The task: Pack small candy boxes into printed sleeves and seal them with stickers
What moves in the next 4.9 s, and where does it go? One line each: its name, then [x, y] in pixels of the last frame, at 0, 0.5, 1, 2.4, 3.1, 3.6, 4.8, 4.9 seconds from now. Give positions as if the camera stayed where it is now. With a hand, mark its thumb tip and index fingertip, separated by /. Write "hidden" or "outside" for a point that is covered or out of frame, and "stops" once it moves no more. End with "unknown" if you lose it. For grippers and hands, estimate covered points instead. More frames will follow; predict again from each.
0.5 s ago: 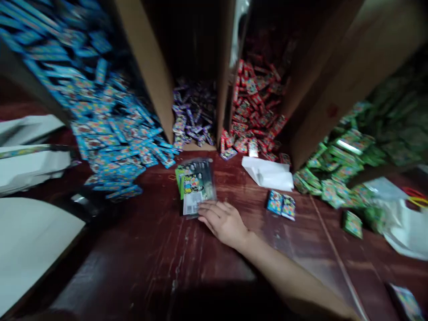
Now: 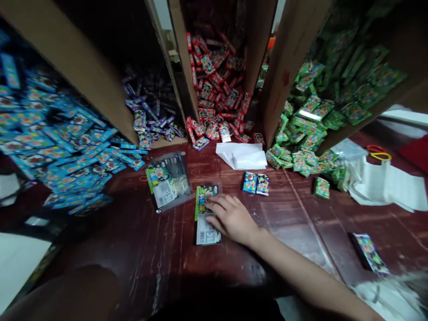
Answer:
printed plastic sleeve: [207, 216] [202, 216] [205, 230] [213, 245] [219, 215] [213, 207] [205, 213] [205, 213]
right hand: [206, 219]/[204, 205] [196, 196]/[204, 188] [211, 204]/[213, 195] [231, 235]/[225, 236] [229, 202]/[229, 205] [221, 208]/[220, 214] [245, 192]/[248, 167] [248, 191]/[248, 169]

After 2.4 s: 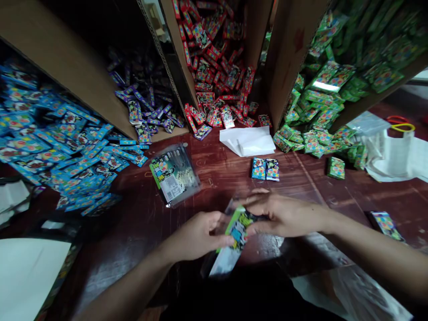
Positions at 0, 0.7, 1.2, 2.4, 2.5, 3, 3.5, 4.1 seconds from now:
printed plastic sleeve: [231, 239] [232, 207] [225, 199] [217, 205] [217, 205] [230, 198] stops
blue candy box: [259, 169] [259, 169] [259, 169] [259, 168] [257, 169] [269, 178] [270, 179] [261, 199]
purple candy box: [272, 169] [272, 169] [272, 169] hidden hidden [287, 188] hidden hidden
left hand: [233, 240]/[240, 227] [228, 201]/[223, 191] [213, 198]/[214, 199] [209, 212]/[194, 190] [215, 228]/[212, 196] [243, 218]/[249, 187] [241, 217]/[242, 185] [245, 216]/[247, 186]
right hand: [249, 228]/[243, 229] [241, 193]/[241, 195] [233, 199]/[232, 205] [256, 181]/[258, 154] [259, 179]/[257, 156] [287, 211]/[293, 169] [270, 194]/[267, 166] [260, 222]/[255, 188]

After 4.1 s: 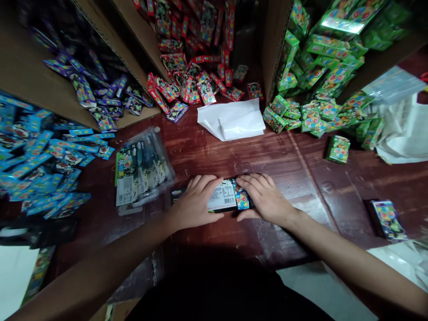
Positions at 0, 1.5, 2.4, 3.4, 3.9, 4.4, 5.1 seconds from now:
printed plastic sleeve: [207, 196] [207, 197] [207, 197] [208, 205] [204, 211] [203, 209] [207, 207]
red candy box: hidden [147, 86] [266, 177] [252, 206] [246, 203] [246, 207] hidden
green candy box: hidden [292, 113] [298, 174] [268, 208] [261, 207] [261, 208] [241, 201]
left hand: [222, 214]/[225, 180] [155, 90]/[143, 79] [266, 189]/[267, 158] [212, 223]/[215, 190] [207, 228]/[210, 194] [206, 231]/[211, 193] [213, 223]/[215, 191]
right hand: [238, 221]/[235, 181] [282, 120]/[291, 110] [298, 165]/[289, 158] [257, 227]/[248, 193] [249, 220]/[245, 187] [252, 231]/[241, 195] [255, 215]/[241, 185]

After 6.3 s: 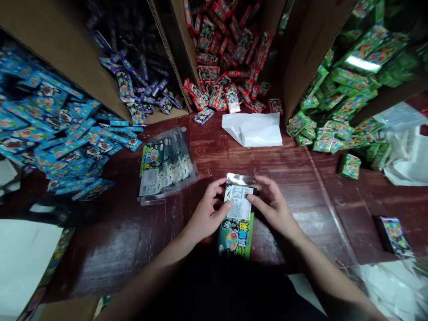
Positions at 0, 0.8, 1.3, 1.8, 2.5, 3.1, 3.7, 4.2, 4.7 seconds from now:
printed plastic sleeve: [237, 219] [237, 230] [238, 222] [239, 209] [239, 209] [239, 209] [239, 209] [250, 215] [260, 222]
white sticker sheet: [261, 133] [261, 133] [261, 133] [257, 135] [251, 140] [262, 154] [263, 167] [260, 171] [258, 176]
left hand: [232, 204]/[227, 184] [235, 192]/[235, 192] [234, 195]/[233, 194] [250, 140]/[257, 113] [244, 122]/[243, 119] [255, 127]/[254, 129] [258, 137]/[257, 141] unknown
right hand: [251, 198]/[254, 182] [250, 194]/[250, 193] [255, 186]/[250, 179] [270, 133]/[263, 122] [262, 145]/[270, 114] [277, 124]/[275, 121] [264, 141]/[263, 142] unknown

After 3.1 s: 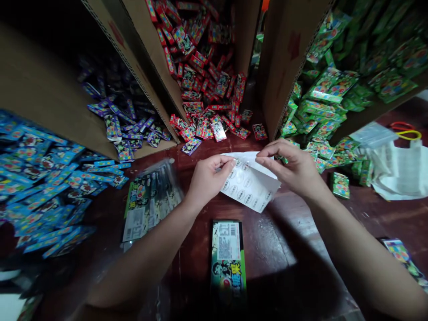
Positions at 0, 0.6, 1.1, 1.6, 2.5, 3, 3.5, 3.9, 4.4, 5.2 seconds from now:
printed plastic sleeve: [228, 266] [228, 266] [239, 267] [248, 269] [238, 288] [226, 233] [230, 294] [226, 298] [224, 302] [230, 302]
white sticker sheet: [250, 185] [253, 198] [251, 204] [248, 209] stops
left hand: [237, 164]/[238, 163] [242, 171]/[244, 173] unknown
right hand: [256, 162]/[255, 158] [248, 176]/[248, 176] unknown

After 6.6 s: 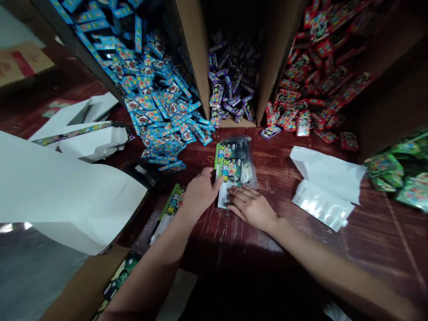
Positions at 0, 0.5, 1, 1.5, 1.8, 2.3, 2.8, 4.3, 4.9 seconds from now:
printed plastic sleeve: [229, 183] [245, 202] [269, 234] [264, 215] [267, 196] stops
blue candy box: hidden hidden hidden hidden hidden hidden [299, 210] [351, 253] [360, 255]
purple candy box: hidden hidden hidden hidden hidden hidden [370, 235] [380, 267] [376, 251]
left hand: [222, 180]/[215, 173] [252, 193]/[256, 180] [279, 245]/[272, 225] [258, 202]/[252, 197] [212, 134]/[213, 128] [199, 127]/[202, 127] [286, 210]/[310, 200] [350, 281]/[367, 240] [363, 269]/[370, 225]
right hand: [231, 207]/[227, 199] [259, 198]/[262, 175] [297, 228]/[288, 224] [267, 192]/[267, 199] [239, 152]/[243, 137] [220, 126]/[220, 100] [358, 241]/[387, 233] [368, 294]/[386, 238] outside/[426, 248]

